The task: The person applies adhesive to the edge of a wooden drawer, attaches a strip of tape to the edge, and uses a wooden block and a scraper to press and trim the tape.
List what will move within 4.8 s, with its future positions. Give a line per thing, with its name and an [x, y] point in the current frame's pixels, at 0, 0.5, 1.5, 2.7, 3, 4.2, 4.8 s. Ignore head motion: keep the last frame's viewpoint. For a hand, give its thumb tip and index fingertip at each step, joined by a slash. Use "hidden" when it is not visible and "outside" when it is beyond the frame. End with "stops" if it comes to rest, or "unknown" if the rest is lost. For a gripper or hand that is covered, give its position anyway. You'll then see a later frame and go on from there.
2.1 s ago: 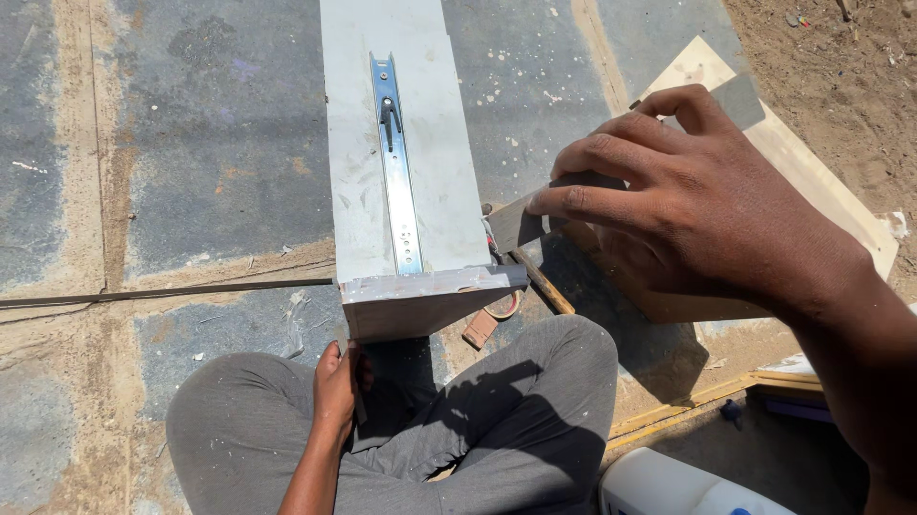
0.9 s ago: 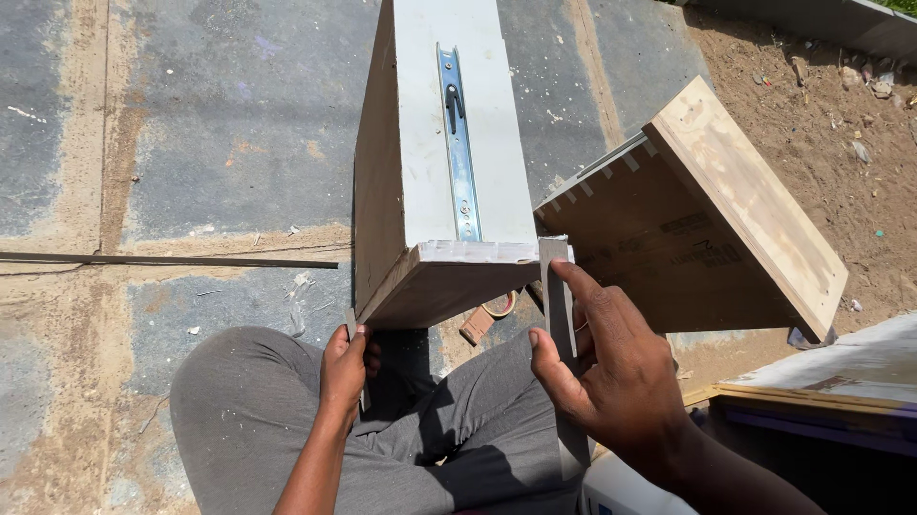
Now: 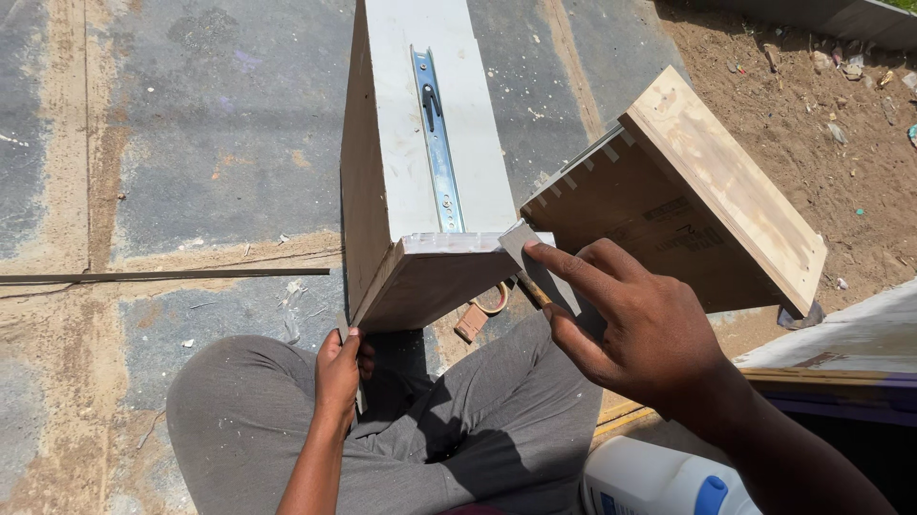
wide flat metal scraper blade: [590, 315] [649, 297] outside [481, 230] [457, 245] [625, 260] [443, 96]
right hand: [545, 319]/[532, 241] [636, 310]/[605, 267] outside/[732, 508] [506, 266]/[446, 220] [491, 267]/[435, 234] [591, 281]/[534, 241] [496, 181]/[403, 207]

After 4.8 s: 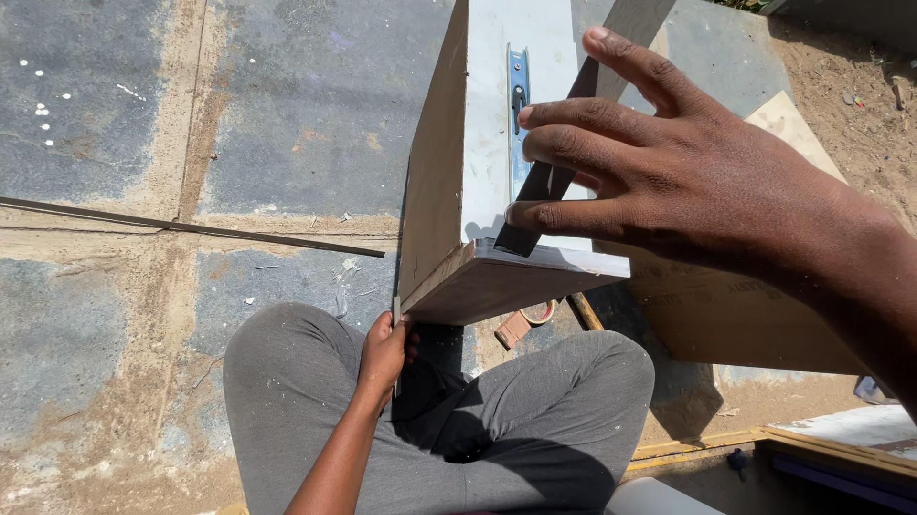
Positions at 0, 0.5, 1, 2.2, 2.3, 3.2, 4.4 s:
wide flat metal scraper blade: [587, 103] [531, 78] [579, 103] [668, 99] [670, 107] [749, 146] [611, 399]
right hand: [619, 197]/[522, 209] [587, 162]/[481, 182] [612, 205]/[508, 215] [664, 201]/[583, 194] [668, 197]/[590, 190] [724, 227]/[650, 207] [576, 392]/[603, 314]

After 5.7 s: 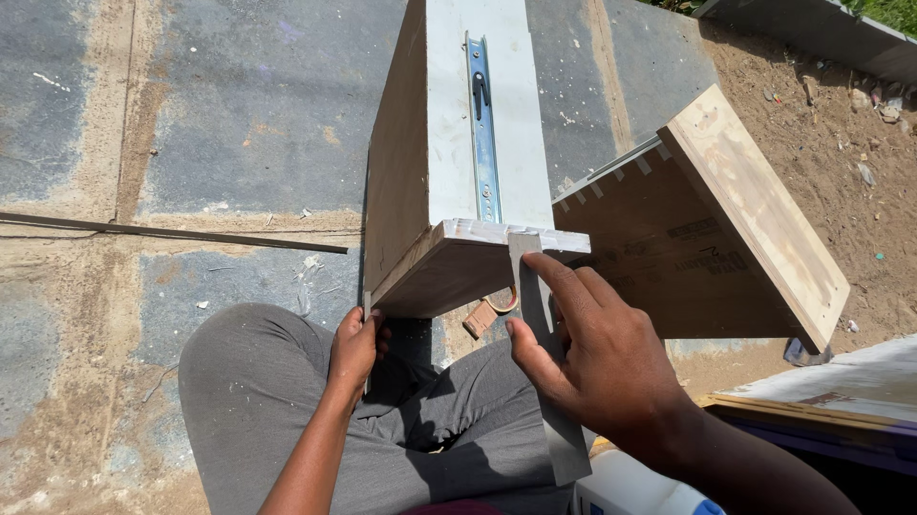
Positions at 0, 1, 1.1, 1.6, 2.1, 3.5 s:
wide flat metal scraper blade: [545, 358] [548, 310] [587, 272] [641, 229] [722, 277] [549, 498]
narrow metal file: [368, 343] [368, 345] [368, 345] [366, 345] [359, 346] [299, 303]
left hand: [377, 312]/[385, 323] [376, 313]/[384, 324] [377, 313]/[386, 324] [374, 313]/[383, 322] [368, 313]/[378, 322] [289, 278]/[309, 278]
right hand: [516, 342]/[536, 262] [516, 327]/[503, 252] [551, 289]/[520, 229] [581, 269]/[550, 229] [712, 306]/[687, 269] [527, 507]/[550, 505]

